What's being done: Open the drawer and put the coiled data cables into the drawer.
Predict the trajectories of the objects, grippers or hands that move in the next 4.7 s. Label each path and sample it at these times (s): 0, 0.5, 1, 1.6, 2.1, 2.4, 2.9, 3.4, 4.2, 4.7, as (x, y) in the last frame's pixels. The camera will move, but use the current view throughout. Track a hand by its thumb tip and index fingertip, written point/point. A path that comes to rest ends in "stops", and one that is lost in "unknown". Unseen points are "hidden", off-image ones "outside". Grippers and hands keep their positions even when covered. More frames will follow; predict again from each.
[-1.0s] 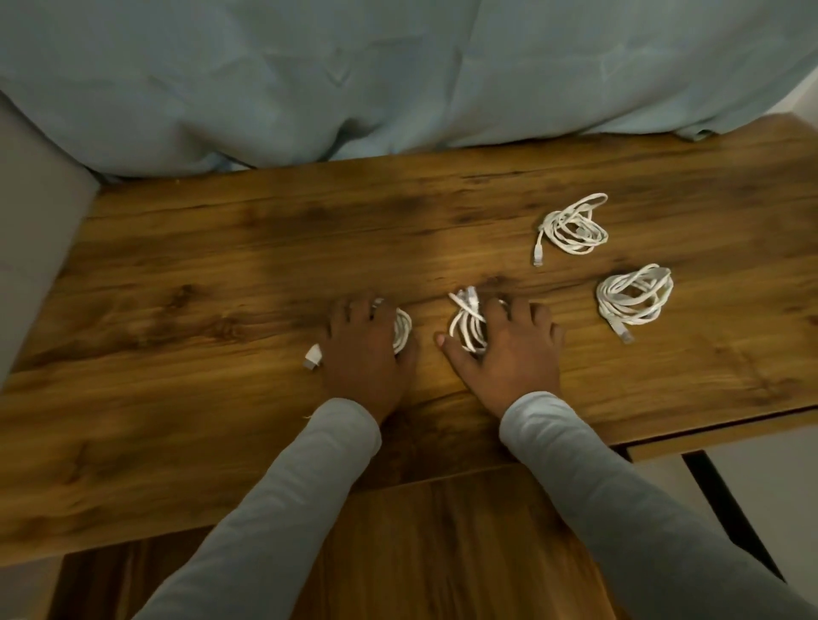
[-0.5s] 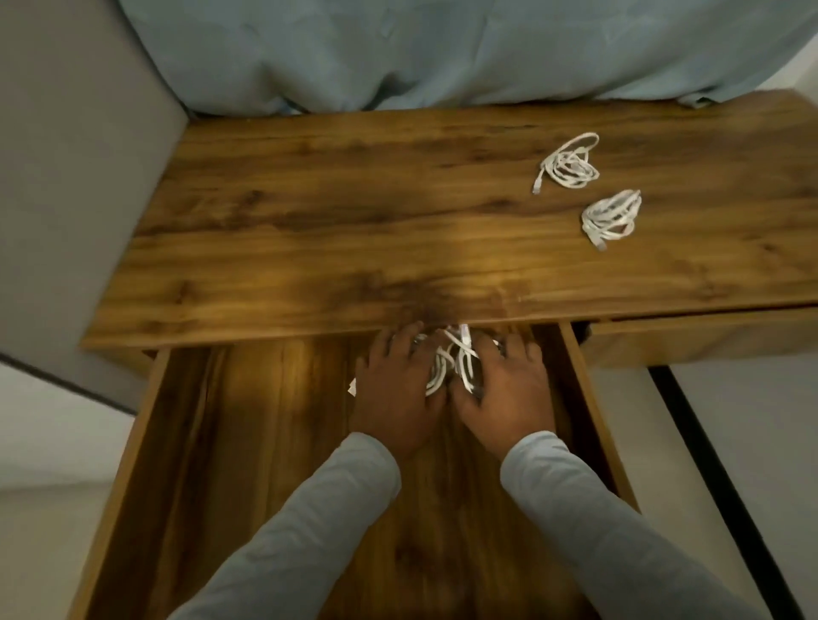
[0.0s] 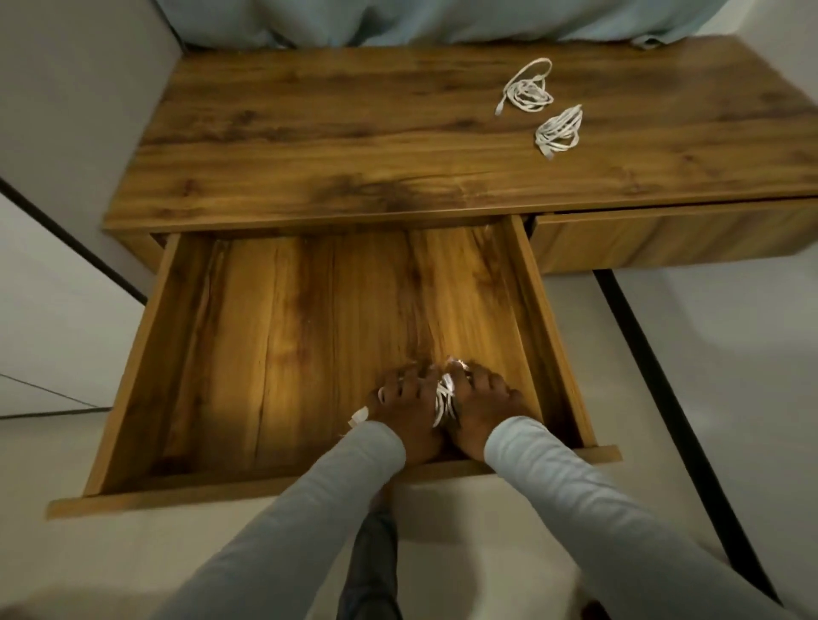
coiled white data cable: (406, 400) (408, 403) (395, 415) (395, 415) (395, 415) (395, 415) (395, 415) (395, 415) (395, 415) hidden
coiled white data cable: (451, 390) (453, 401) (479, 422) (479, 422) (479, 422) (479, 422) (479, 422) (479, 422) (479, 422) hidden
coiled white data cable: (527, 89) (527, 89) (527, 89) (527, 89) (488, 124) (427, 199) (413, 313) (387, 367) (387, 367) hidden
coiled white data cable: (559, 130) (559, 130) (559, 130) (548, 117) (512, 142) (456, 215) (455, 281) (455, 386) (455, 386) hidden
wooden drawer: (339, 358) (339, 358) (339, 358) (339, 358) (339, 358) (339, 358) (339, 358) (339, 358) (356, 301) (332, 276)
left hand: (449, 430)/(433, 365) (448, 438)/(437, 374) (472, 286)/(476, 226) (538, 117)/(556, 49) (485, 151)/(502, 141) (434, 225)/(441, 212) (431, 349)/(439, 308) (414, 594)/(425, 575) (353, 328)/(371, 326) (359, 215)/(368, 212)
right hand: (440, 415)/(456, 359) (435, 423)/(462, 372) (460, 278)/(480, 222) (534, 118)/(555, 104) (496, 152)/(516, 147) (441, 228)/(456, 215) (432, 345)/(449, 306) (432, 495)/(414, 520) (453, 257)/(416, 298) (458, 161)/(419, 217)

